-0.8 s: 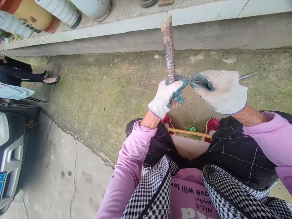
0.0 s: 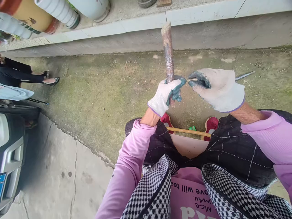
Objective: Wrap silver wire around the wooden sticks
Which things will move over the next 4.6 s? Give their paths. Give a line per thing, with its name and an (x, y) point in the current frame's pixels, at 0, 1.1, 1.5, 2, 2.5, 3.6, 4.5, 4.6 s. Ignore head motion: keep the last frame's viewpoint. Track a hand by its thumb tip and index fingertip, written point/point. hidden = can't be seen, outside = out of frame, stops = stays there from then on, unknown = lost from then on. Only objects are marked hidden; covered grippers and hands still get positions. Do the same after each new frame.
thick wooden stick wound with wire: (169, 64) (178, 64) (170, 65) (174, 60) (173, 60) (196, 66) (167, 59) (166, 61)
left hand: (192, 69)/(180, 82) (190, 85)/(183, 87) (189, 70)/(178, 86) (190, 79)/(181, 85) (186, 79)/(180, 82) (188, 87)/(183, 83) (185, 74)/(177, 76) (185, 72)/(176, 76)
right hand: (186, 85)/(191, 85) (190, 83)/(190, 82) (189, 84)/(189, 86) (187, 86)/(190, 87) (188, 79)/(196, 80) (187, 84)/(194, 88) (191, 80)/(188, 72) (189, 81)/(186, 76)

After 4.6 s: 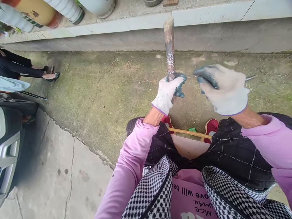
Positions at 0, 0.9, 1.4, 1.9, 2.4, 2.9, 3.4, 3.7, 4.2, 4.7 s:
thick wooden stick wound with wire: (171, 61) (191, 66) (173, 80) (167, 98) (165, 102) (166, 100) (164, 100) (185, 119) (192, 124) (191, 124)
silver wire strand: (192, 76) (193, 86) (186, 95) (178, 103) (177, 104) (177, 100) (179, 106) hidden hidden hidden
left hand: (189, 72)/(180, 76) (193, 87)/(188, 86) (189, 87)/(182, 89) (176, 104)/(172, 103) (172, 104)/(169, 101) (175, 104)/(171, 100) (169, 100)/(169, 105) (185, 125)/(180, 122) (192, 136)/(182, 131) (189, 133)/(182, 130)
right hand: (194, 82)/(190, 77) (185, 89)/(195, 89) (184, 98)/(189, 100) (183, 105)/(184, 106) (184, 105)/(184, 109) (184, 102)/(183, 105) (184, 109)/(190, 108) (191, 105)/(194, 105) unknown

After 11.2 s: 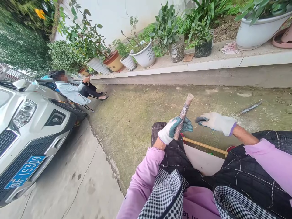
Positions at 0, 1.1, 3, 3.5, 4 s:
thick wooden stick wound with wire: (182, 116) (206, 91) hidden hidden hidden
left hand: (182, 119)/(186, 122) (206, 101)/(208, 101) (198, 102)/(198, 104) (211, 102)/(213, 104) (202, 105)/(204, 107)
right hand: (198, 122)/(196, 123) (203, 97)/(212, 102) unknown

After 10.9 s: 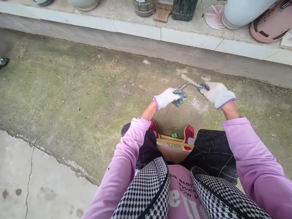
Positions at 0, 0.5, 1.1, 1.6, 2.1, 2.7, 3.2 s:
thick wooden stick wound with wire: (195, 84) (181, 112) (196, 76) (183, 108) (194, 80) (189, 81) (178, 112)
thin stick wound with wire: (181, 88) (178, 87) (179, 86) (178, 88) (172, 84) (169, 82) (164, 82)
silver wire strand: (189, 89) (182, 103) (189, 87) (187, 89) (185, 92) (185, 87) (178, 104)
left hand: (184, 99)/(185, 99) (178, 98)/(177, 100) (182, 97)/(184, 98) (176, 97)/(175, 100) (177, 97)/(179, 99) (177, 96)/(179, 97) (174, 97)/(172, 99)
right hand: (194, 90)/(201, 92) (186, 114)/(190, 114) (193, 82)/(197, 85) (186, 110)/(192, 110) (193, 85)/(190, 90) (188, 86)/(192, 90) (183, 114)/(187, 115)

